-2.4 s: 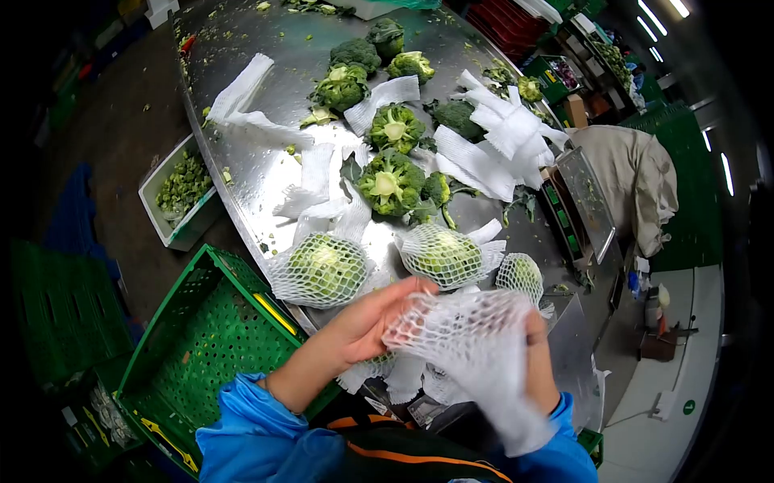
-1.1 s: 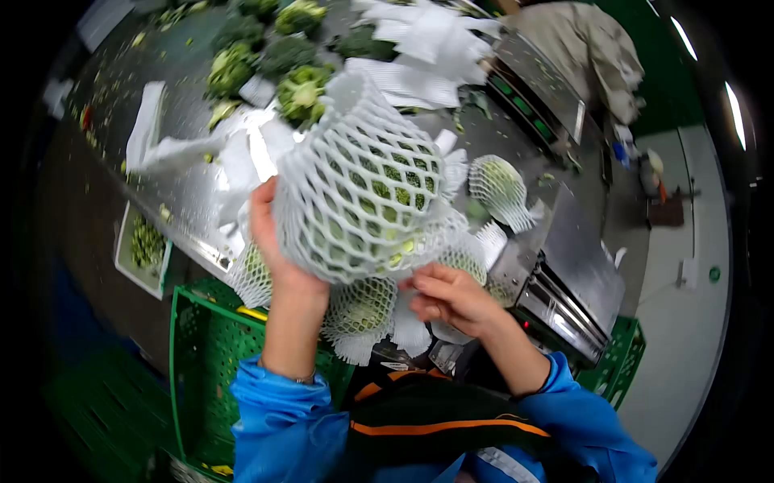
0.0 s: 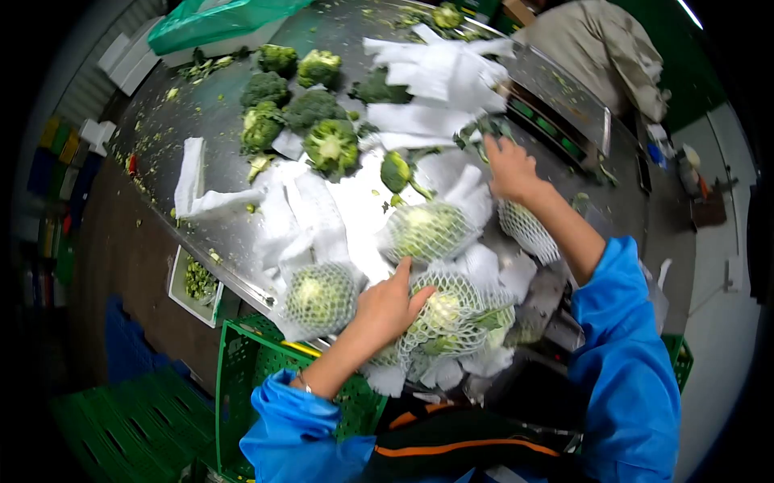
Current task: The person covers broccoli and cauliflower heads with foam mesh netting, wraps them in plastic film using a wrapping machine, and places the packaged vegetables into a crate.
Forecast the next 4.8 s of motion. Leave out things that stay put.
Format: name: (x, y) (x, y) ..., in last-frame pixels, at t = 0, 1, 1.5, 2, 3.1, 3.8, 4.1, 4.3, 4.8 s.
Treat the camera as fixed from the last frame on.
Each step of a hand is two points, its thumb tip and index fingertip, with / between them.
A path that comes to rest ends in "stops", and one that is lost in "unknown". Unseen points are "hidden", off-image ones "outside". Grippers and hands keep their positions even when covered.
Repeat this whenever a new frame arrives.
broccoli head: (331, 146) (331, 146) (331, 146) (331, 146) (466, 155) (579, 99) stops
white foam net sleeve: hidden (534, 266) (511, 255) (385, 204) (465, 142) (579, 103) stops
flat white foam net sleeve: hidden (362, 176) (362, 176) (362, 176) hidden (349, 150) (310, 66) (299, 95) (299, 95)
left hand: (429, 296)/(418, 274) (386, 206)/(378, 178) (356, 238)/(354, 224) (314, 198)/(313, 196) (389, 165)/(416, 134) (359, 196)/(358, 166) (369, 149)/(367, 134) (338, 162)/(349, 178) (279, 242)/(266, 225)
right hand: (469, 182)/(471, 152) (490, 182)/(485, 180) (431, 192)/(407, 205) (356, 161)/(355, 150) (545, 153)/(471, 123) (605, 94)/(617, 102) (667, 186)/(663, 186) (673, 193)/(671, 191) (558, 107)/(585, 83)

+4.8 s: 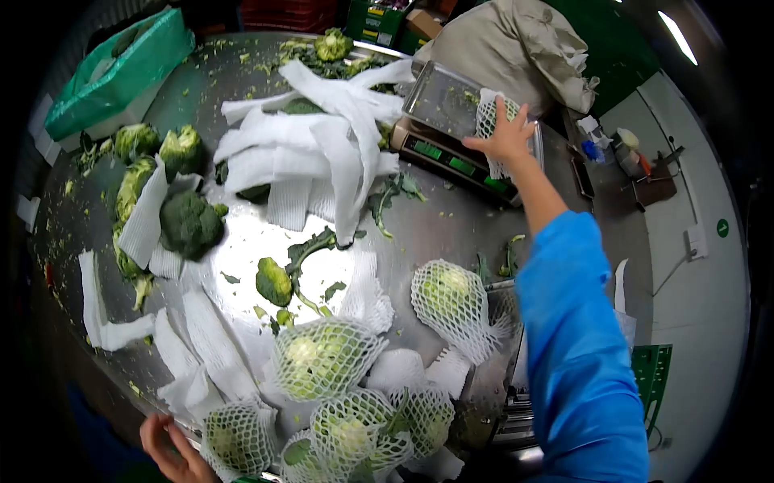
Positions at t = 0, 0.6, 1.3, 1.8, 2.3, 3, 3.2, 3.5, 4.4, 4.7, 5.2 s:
broccoli head: (501, 124) (619, 361) (603, 360) (594, 356) (594, 356) (594, 356) (593, 357) (602, 385) outside outside outside
white foam net sleeve: (499, 130) (615, 356) (595, 363) (586, 357) (586, 357) (586, 357) (586, 357) (595, 386) outside outside outside
clear plastic film sheet: hidden hidden hidden (591, 420) (577, 421) (646, 351) (613, 354) (619, 391) outside outside outside
left hand: (166, 431)/(146, 416) outside (615, 398)/(606, 369) (568, 436)/(575, 422) (550, 426)/(534, 430) (638, 345)/(649, 339) (585, 368)/(624, 334) (607, 420)/(623, 363) outside outside (601, 468)/(592, 466)
right hand: (477, 142)/(510, 101) (605, 394)/(626, 365) (630, 371)/(619, 342) (635, 398)/(631, 396) (604, 411)/(606, 409) (668, 334)/(665, 329) (613, 361)/(632, 334) (620, 404)/(628, 365) (588, 462)/(587, 467) outside/(503, 480) outside/(595, 476)

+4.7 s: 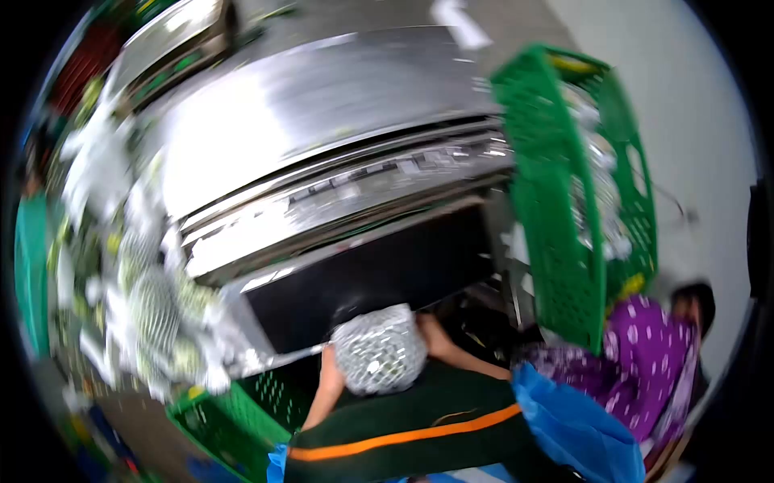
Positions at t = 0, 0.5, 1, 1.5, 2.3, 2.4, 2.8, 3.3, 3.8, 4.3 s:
large broccoli head: (154, 309) hidden hidden hidden (145, 304) (132, 316) (275, 111) (318, 92) (318, 92) (352, 123)
white foam net sleeve: (154, 309) hidden hidden hidden (145, 304) (133, 316) (278, 116) (319, 94) (319, 94) (353, 124)
broccoli head: (379, 350) (452, 348) (659, 244) (588, 272) hidden hidden hidden hidden hidden hidden
white foam net sleeve: (379, 350) (440, 346) (656, 245) (585, 274) hidden hidden hidden hidden hidden hidden
clear plastic film sheet: (379, 350) (485, 350) (669, 240) (596, 267) hidden hidden hidden hidden hidden hidden
clear plastic film sheet: hidden hidden hidden hidden (224, 265) (224, 265) (224, 265) (315, 206) outside (329, 107)
left hand: (350, 341)/(360, 351) (469, 289)/(464, 284) (588, 193)/(597, 169) (385, 141)/(382, 119) (148, 320)/(115, 310) (130, 332)/(100, 323) (211, 160)/(178, 97) (236, 232)/(220, 244) (108, 95)/(124, 49) (297, 195)/(273, 104)
right hand: (405, 331)/(402, 320) (548, 378)/(496, 302) (679, 270)/(670, 248) (606, 264)/(600, 273) (429, 134)/(420, 100) (188, 299)/(174, 227) (298, 69)/(293, 63) (446, 160)/(465, 162) outside (411, 172)/(384, 120)

